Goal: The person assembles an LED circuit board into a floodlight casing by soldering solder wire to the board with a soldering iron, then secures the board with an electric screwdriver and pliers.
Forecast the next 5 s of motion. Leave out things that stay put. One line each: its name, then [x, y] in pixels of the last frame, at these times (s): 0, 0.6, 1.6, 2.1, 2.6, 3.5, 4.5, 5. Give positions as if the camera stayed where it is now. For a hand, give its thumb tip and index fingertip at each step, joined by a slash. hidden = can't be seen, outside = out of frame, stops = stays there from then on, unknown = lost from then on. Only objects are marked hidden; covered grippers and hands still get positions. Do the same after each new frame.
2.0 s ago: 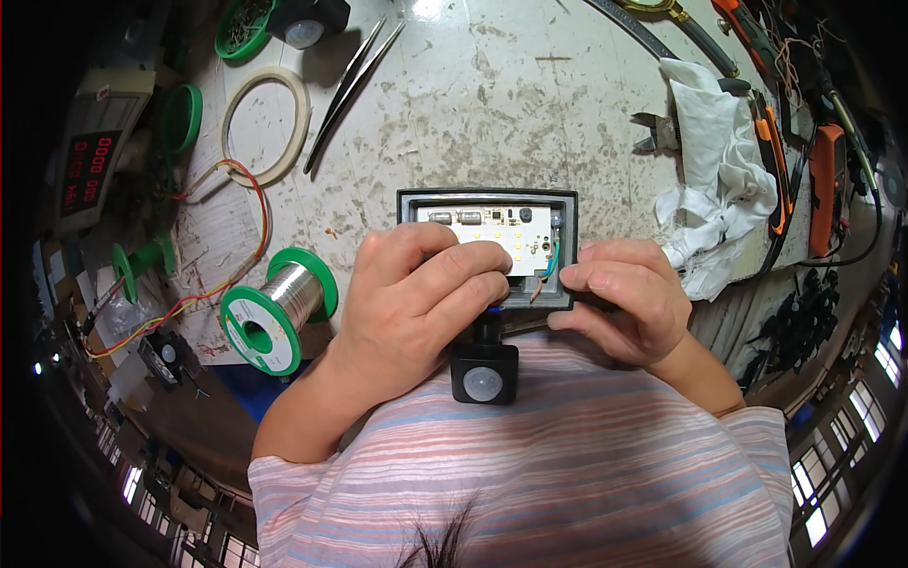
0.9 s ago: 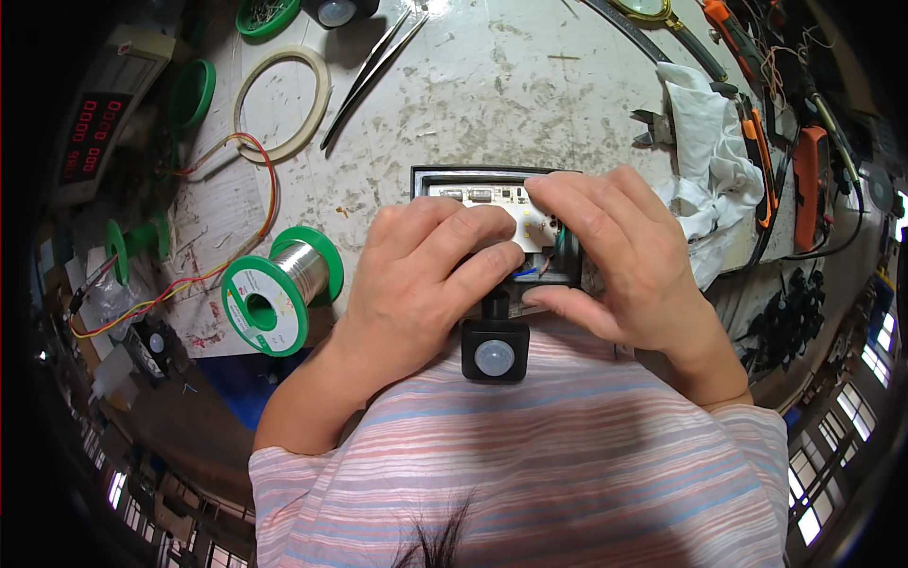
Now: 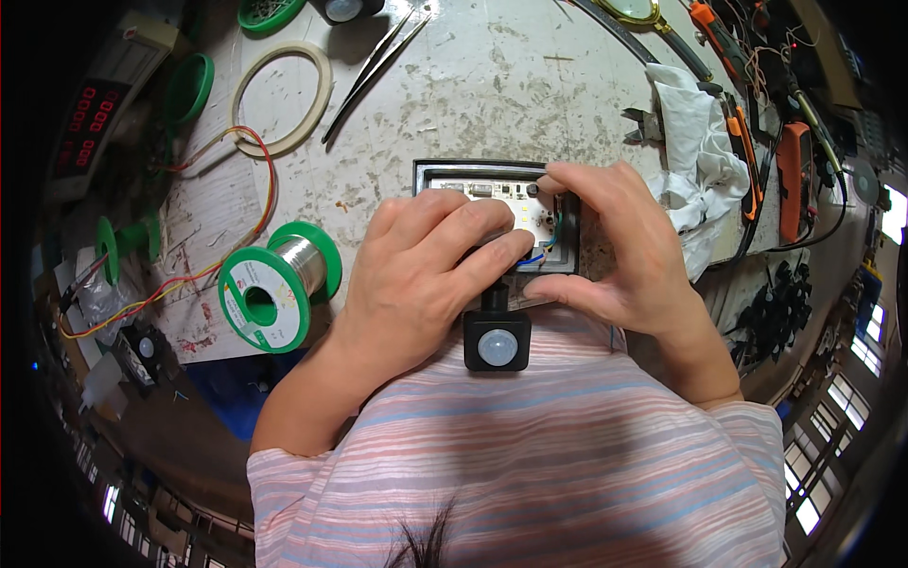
black floodlight casing with LED board and sensor: [497, 222] [481, 212] [508, 212] [501, 208] [506, 203] [507, 204] stops
left hand: [487, 277]/[524, 241] [456, 273]/[502, 225] [449, 289]/[482, 283] [456, 292]/[485, 279] [462, 284]/[488, 265] [465, 291]/[496, 274] [484, 312]/[491, 275] [471, 296]/[493, 278]
right hand: [538, 290]/[548, 181] [705, 182]/[735, 143] unknown

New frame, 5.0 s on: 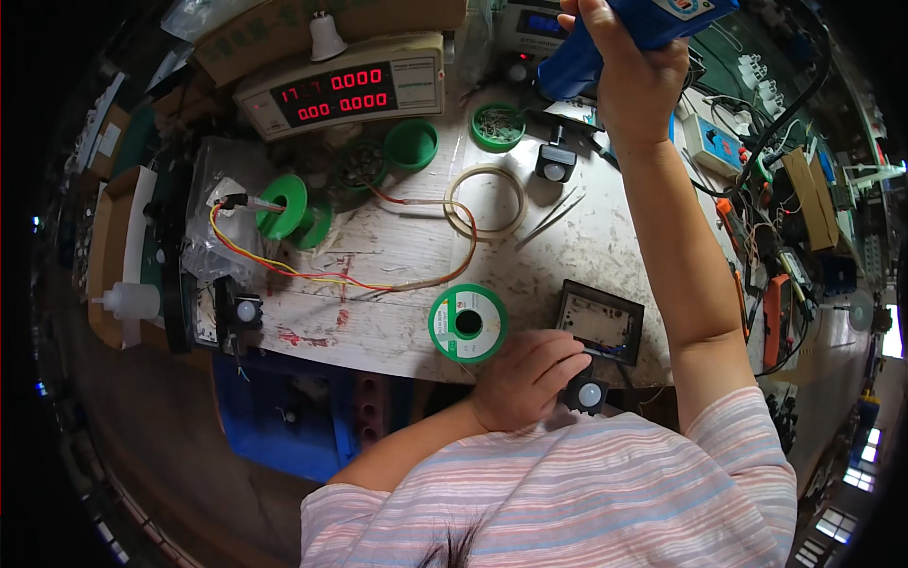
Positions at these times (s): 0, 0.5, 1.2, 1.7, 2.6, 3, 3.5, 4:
blue electric screwdriver: [624, 31] [742, 222] hidden hidden [752, 305] [752, 300] [762, 322] [748, 296]
small screw: hidden [586, 282] [581, 334] [583, 338] [639, 350] [641, 349] hidden hidden
left hand: [560, 376]/[586, 361] [586, 342]/[562, 287] [584, 344]/[578, 332] [581, 345]/[573, 339] [605, 342]/[594, 333] [601, 340]/[588, 336] [610, 335]/[608, 320] [547, 355]/[590, 334]
right hand: [589, 6]/[584, 1] [868, 209]/[842, 109] unknown

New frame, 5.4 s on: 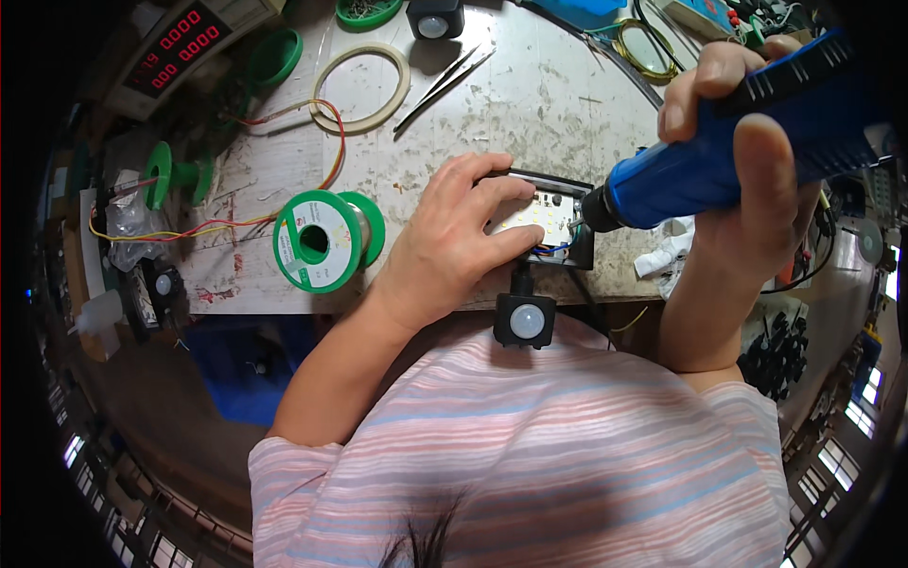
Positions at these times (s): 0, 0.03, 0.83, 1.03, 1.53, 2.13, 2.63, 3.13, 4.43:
blue electric screwdriver: [724, 153] [726, 155] outside outside outside hidden [824, 144] [800, 203] [642, 113]
small screw: hidden hidden hidden hidden outside [398, 2] [517, 141] [506, 227] [477, 226]
left hand: [500, 260]/[531, 232] [501, 259]/[532, 232] [502, 272]/[569, 220] [499, 272]/[570, 217] [517, 216]/[512, 161] [398, 15]/[448, 9] [480, 134]/[488, 118] [523, 199]/[504, 201] [468, 248]/[482, 232]

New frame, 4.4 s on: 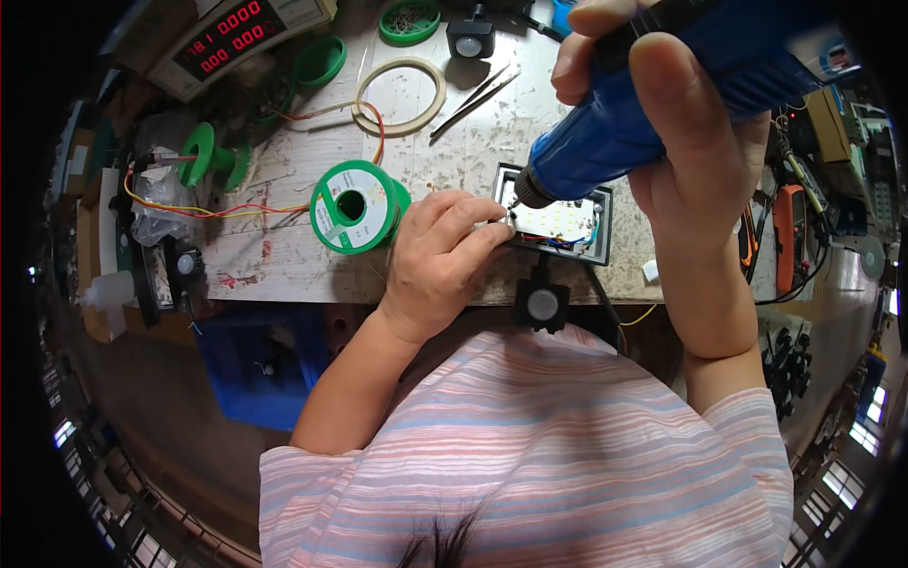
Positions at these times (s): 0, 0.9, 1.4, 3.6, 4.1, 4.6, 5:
black floodlight casing with LED board and sensor: [552, 216] [551, 216] [557, 217] [546, 208] [563, 202] [557, 211] [559, 211]
blue electric screwdriver: [645, 106] [573, 74] [613, 9] hidden hidden outside hidden
soldering iron with olive handle: hidden hidden hidden hidden hidden [798, 183] [805, 238]
white cloth: [689, 238] [689, 238] [689, 238] [689, 238] [720, 219] [702, 224] [702, 224]
small screw: [509, 212] [535, 203] hidden hidden hidden hidden hidden
left hand: [490, 248]/[505, 231] [491, 246]/[500, 233] [504, 250]/[507, 243] [473, 234]/[490, 217] [463, 228]/[486, 209] [486, 258]/[488, 234] [457, 326]/[466, 322]
right hand: [661, 82]/outside [506, 39]/outside [576, 10]/outside outside [657, 281]/[676, 260] [791, 158]/[784, 151] [815, 239]/[802, 223]

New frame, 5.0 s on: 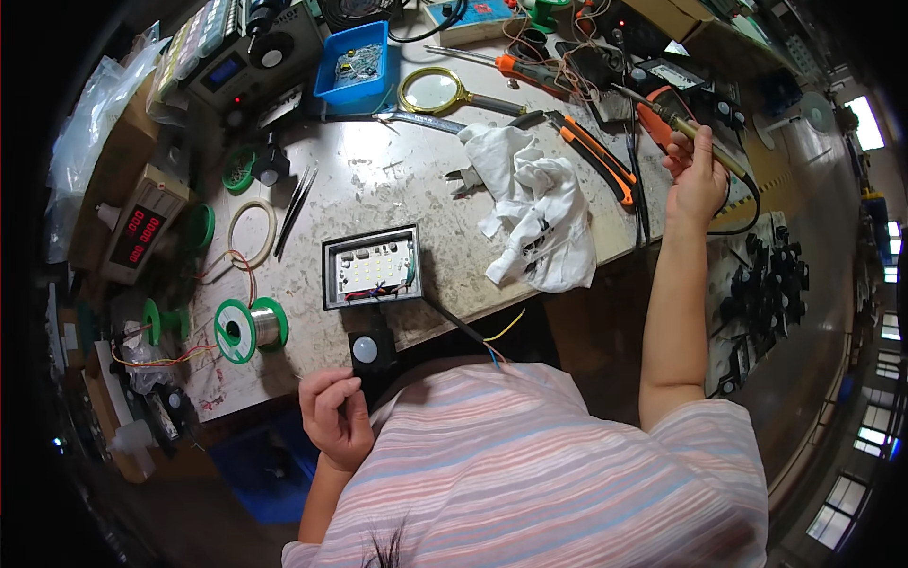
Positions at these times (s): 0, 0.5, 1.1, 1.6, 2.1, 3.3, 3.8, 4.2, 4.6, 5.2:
soldering iron with olive handle: [695, 135] [671, 153] [673, 164] [488, 230] [469, 223] [485, 204] [461, 204] [454, 210] stops
strand of solder wire: hidden hidden hidden [344, 369] [326, 358] [365, 317] [367, 317] [368, 317] [368, 316] [377, 379]
left hand: [355, 389]/[354, 383] [372, 414]/[370, 409] [362, 409]/[361, 401] [348, 384]/[347, 372] [302, 382]/[287, 380] [359, 339]/[350, 328] unknown
right hand: [706, 129]/[686, 122] [663, 146]/[661, 134] [657, 153]/[654, 136] [482, 268]/[476, 252] [467, 265]/[462, 250] [520, 172]/[498, 178] [479, 182]/[469, 187] [463, 191]/[458, 193] stops

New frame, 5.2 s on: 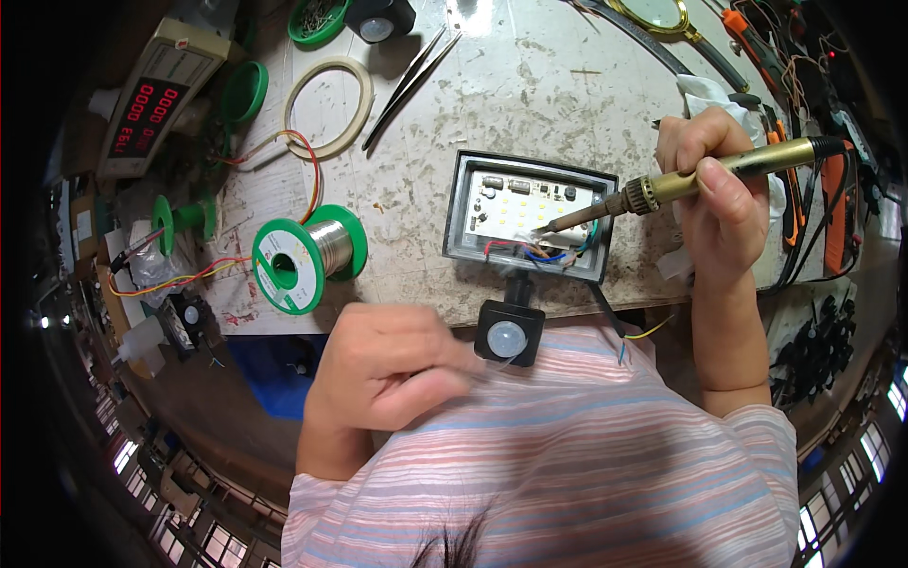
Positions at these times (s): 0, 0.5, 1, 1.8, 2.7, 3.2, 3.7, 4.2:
soldering iron with olive handle: [674, 186] [681, 184] [699, 179] [708, 185] [681, 201] [673, 202] [676, 219] [698, 206]
left hand: [462, 360]/[468, 348] [457, 265]/[482, 230] [496, 243]/[504, 224] [496, 238]/[501, 219] [502, 238]/[491, 224] unknown
right hand: [708, 176]/[674, 164] [717, 174]/[685, 162] [741, 178]/[707, 156] [755, 187]/[722, 161] [714, 206]/[694, 189] [701, 200]/[681, 184] [692, 218]/[681, 203] [726, 206]/[711, 191]

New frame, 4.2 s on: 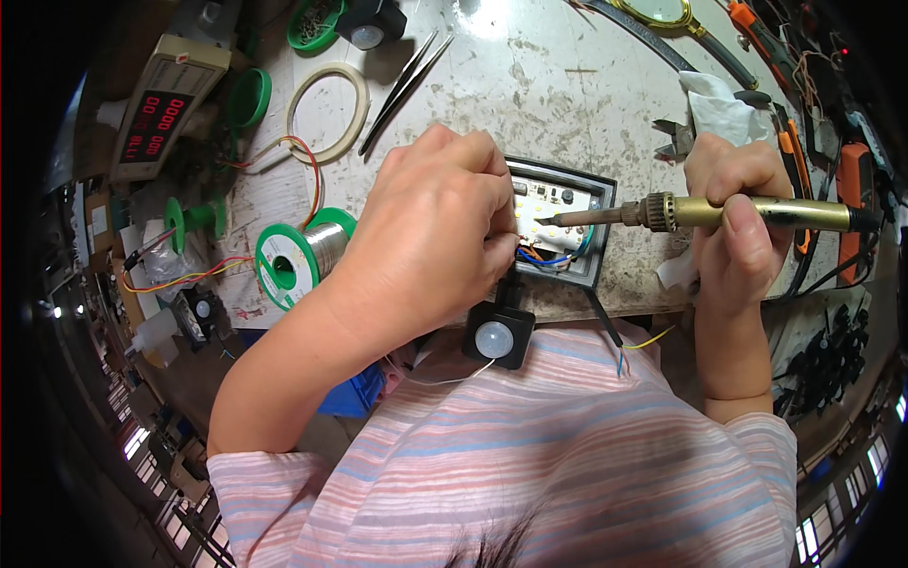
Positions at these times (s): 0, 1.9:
soldering iron with olive handle: [695, 212] [553, 182]
left hand: [492, 235]/[485, 230] [489, 254]/[500, 244]
right hand: [724, 212]/[711, 195] [545, 255]/[523, 209]

